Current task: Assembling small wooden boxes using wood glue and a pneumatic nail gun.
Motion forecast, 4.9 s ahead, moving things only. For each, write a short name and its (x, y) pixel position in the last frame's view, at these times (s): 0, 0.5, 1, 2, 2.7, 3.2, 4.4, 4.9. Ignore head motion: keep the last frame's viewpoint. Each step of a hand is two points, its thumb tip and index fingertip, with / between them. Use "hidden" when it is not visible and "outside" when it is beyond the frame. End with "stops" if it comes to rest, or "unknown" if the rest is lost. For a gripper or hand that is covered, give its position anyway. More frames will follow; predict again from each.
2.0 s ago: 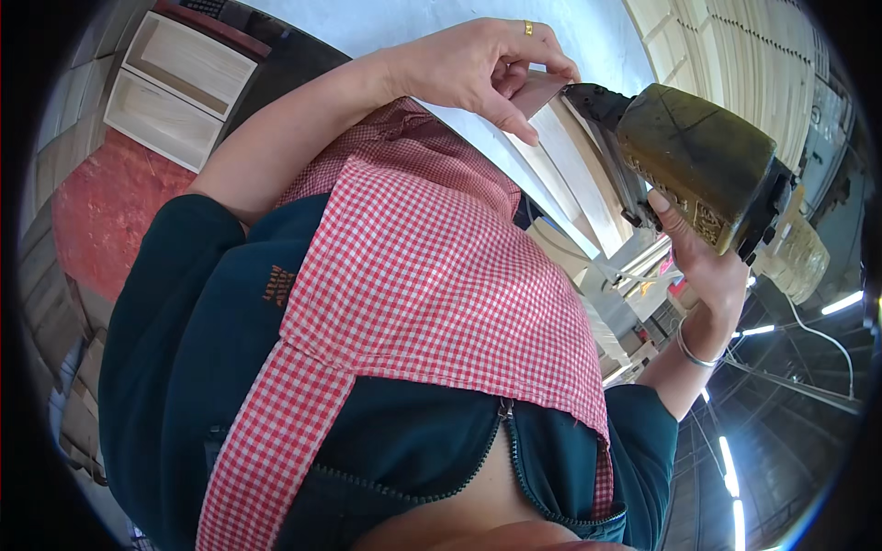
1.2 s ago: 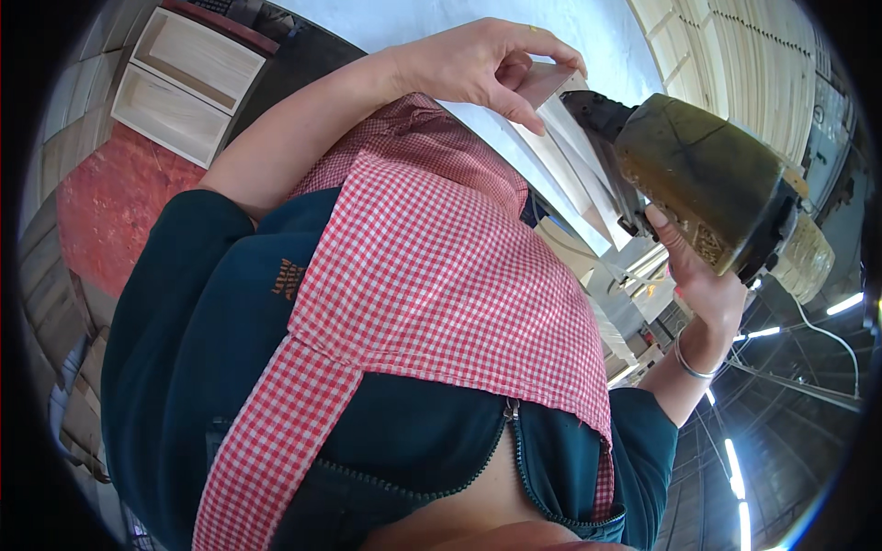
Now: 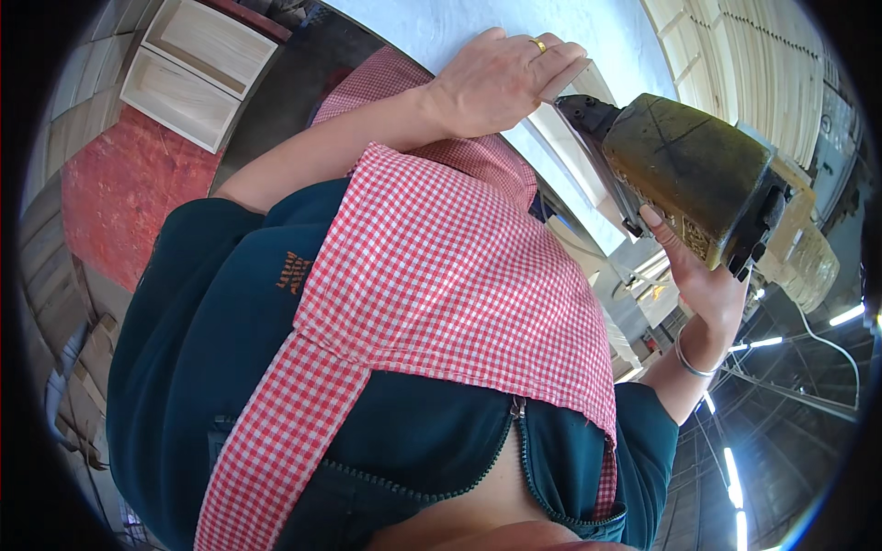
pneumatic nail gun: (682, 172) (689, 160) (683, 166) (745, 261) (667, 240) stops
rectangular wooden box frame: (579, 154) (579, 154) (581, 155) (568, 115) (573, 60) stops
white glue bottle with red nozzle: hidden hidden hidden (704, 179) (704, 179) (703, 164) (621, 109) (630, 84)
left hand: (542, 77)/(581, 52) (539, 77)/(580, 50) (538, 78)/(583, 54) (502, 37)/(528, 21) outside (569, 82)/(546, 73) (536, 145)/(565, 125) (535, 151)/(565, 127)
right hand: (649, 223)/(693, 175) (648, 225)/(691, 176) (649, 223)/(698, 174) (702, 248)/(710, 247) (664, 227)/(667, 233) (700, 157)/(700, 184) (604, 118)/(654, 105) (608, 89)/(663, 82)

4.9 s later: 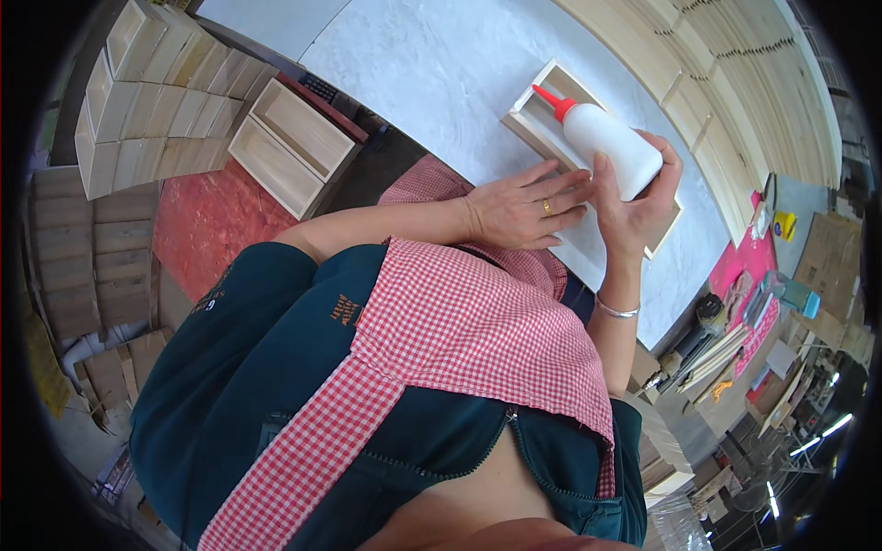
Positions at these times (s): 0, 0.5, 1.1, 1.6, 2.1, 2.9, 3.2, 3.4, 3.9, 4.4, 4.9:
white glue bottle with red nozzle: (609, 146) (634, 136) (686, 223) (704, 276) (684, 314) (588, 190) (619, 236) (639, 268) (665, 324) (724, 297) (734, 275)
right hand: (596, 159)/(645, 137) (620, 141)/(668, 128) (675, 222)/(714, 226) (696, 272)/(726, 280) (675, 311)/(707, 317) (574, 194)/(626, 182) (607, 236)/(654, 229) (628, 266)/(668, 266) (659, 320)/(687, 328) (715, 298)/(723, 314) (749, 273)/(752, 280)

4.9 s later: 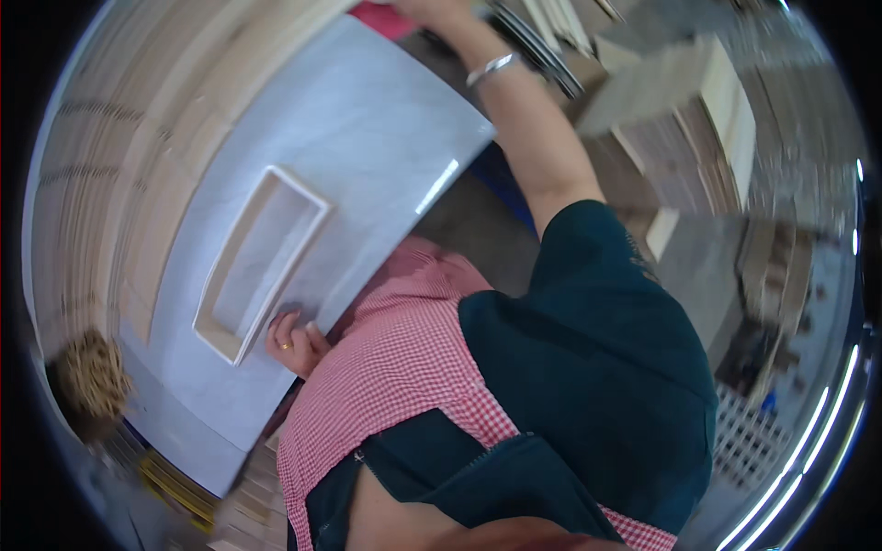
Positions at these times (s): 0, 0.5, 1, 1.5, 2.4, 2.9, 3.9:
white glue bottle with red nozzle: (392, 3) outside stops
wide wooden panel: hidden (663, 219) (705, 211) (314, 95) (258, 247) (260, 256) (260, 258)
left hand: (309, 323)/(308, 325) (300, 311)/(296, 304) (318, 312)/(309, 305) (282, 360)/(276, 364) (239, 343)/(231, 344) (241, 348)/(233, 349) (226, 395)/(243, 398)
right hand: outside (649, 228)/(668, 248) (681, 221)/(682, 238) (434, 183)/(377, 143) (318, 194)/(269, 198) (358, 174)/(340, 159) (581, 30)/(587, 38)

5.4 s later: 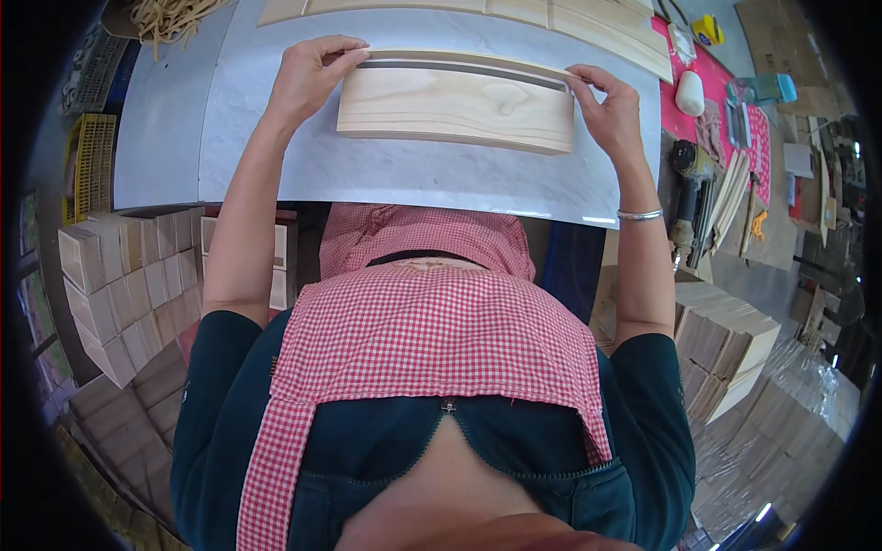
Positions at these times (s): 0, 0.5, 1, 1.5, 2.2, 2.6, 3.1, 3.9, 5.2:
thin wooden strip: (466, 56) (464, 59) (465, 57) (461, 63) (460, 65) (497, 73) (454, 65) (462, 61) (460, 61)
left hand: (361, 55)/(361, 45) (358, 58)/(360, 49) (359, 50)/(357, 45) (354, 57)/(355, 54) (337, 73)/(345, 73) (473, 115)/(469, 69) (522, 150)/(524, 110) (514, 153)/(520, 109) (518, 153)/(517, 112)
right hand: (572, 80)/(571, 71) (572, 85)/(569, 76) (580, 70)/(574, 67) (574, 83)/(570, 80) (572, 109)/(572, 104) (568, 110)/(570, 103) (558, 111)/(565, 104) (555, 118)/(560, 115) (562, 163)/(562, 156)

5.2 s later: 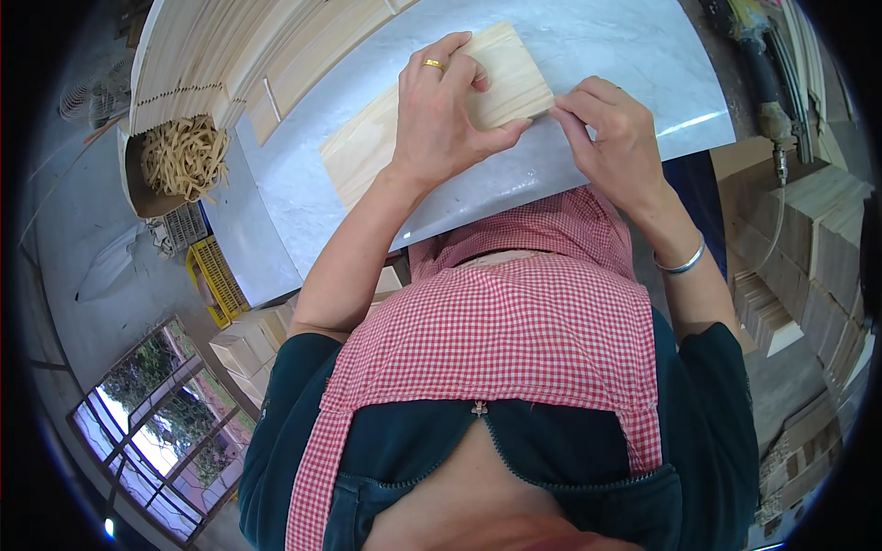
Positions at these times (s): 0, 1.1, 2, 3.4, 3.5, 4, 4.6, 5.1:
pneumatic nail gun: (751, 41) (751, 41) (751, 41) (750, 21) (760, 12) (671, 102) (645, 76) (622, 51)
wide wooden panel: (407, 127) (401, 130) (414, 126) (430, 123) stops
left hand: (517, 128)/(479, 93) (522, 122)/(494, 44) (521, 114)/(490, 45) (545, 107)/(506, 52) (542, 106)/(504, 54) (538, 97)/(495, 48) (541, 110)/(504, 59) (545, 112)/(511, 59)
right hand: (568, 113)/(562, 106) (519, 68)/(517, 42) (668, 35)/(675, 15) (757, 55)/(772, 49) (758, 47)/(772, 49) (655, 162)/(677, 140) (627, 144)/(648, 131) (612, 113)/(634, 114)

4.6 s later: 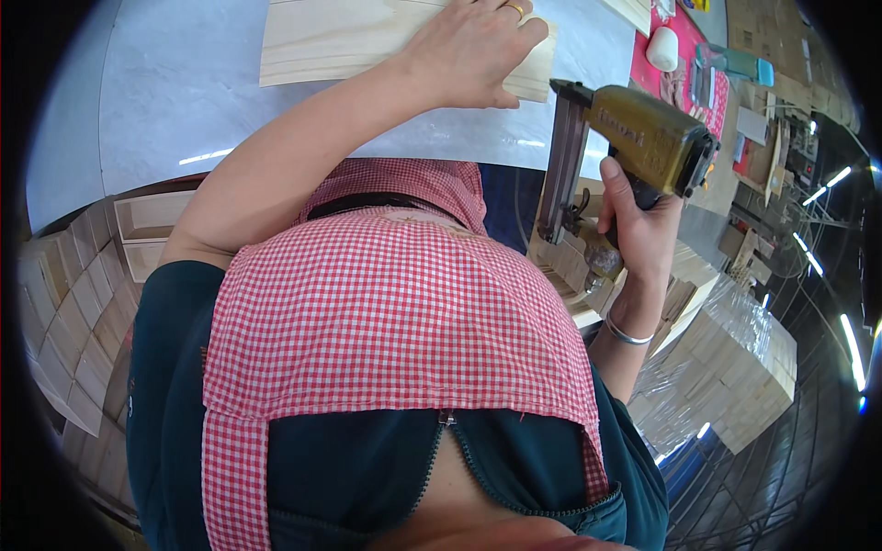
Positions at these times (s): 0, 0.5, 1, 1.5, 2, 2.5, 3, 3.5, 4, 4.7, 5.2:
pneumatic nail gun: (641, 138) (635, 114) (643, 98) (643, 54) (651, 84) (606, 110) (597, 102) (489, 98) (467, 94) (442, 23) (450, 18)
rectangular wooden box frame: hidden hidden hidden hidden hidden (462, 71) (457, 72) (352, 41) (355, 44) stops
wide wooden panel: (386, 39) (384, 41) (385, 48) (383, 47) (412, 43) (471, 29) (466, 29) (435, 21) (424, 17) (394, 3) (398, 3)
thin wooden strip: hidden hidden outside (390, 2) outside outside outside outside outside outside outside
left hand: (515, 94)/(526, 43) (516, 96)/(526, 45) (506, 84)/(522, 35) (507, 83)/(527, 33) (370, 57)/outside (413, 73)/outside (405, 83)/(418, 3) (359, 88)/(377, 3) (366, 82)/outside (374, 64)/outside (381, 79)/outside
right hand: (603, 163)/(610, 160) (600, 139)/(604, 145) (611, 121)/(612, 133) (617, 79)/(620, 93) (623, 111)/(629, 121) (576, 148)/(586, 144) (568, 147)/(583, 138) (467, 162)/(495, 139) (442, 159)/(473, 133) (430, 91)/(461, 78) (439, 87)/(471, 76)

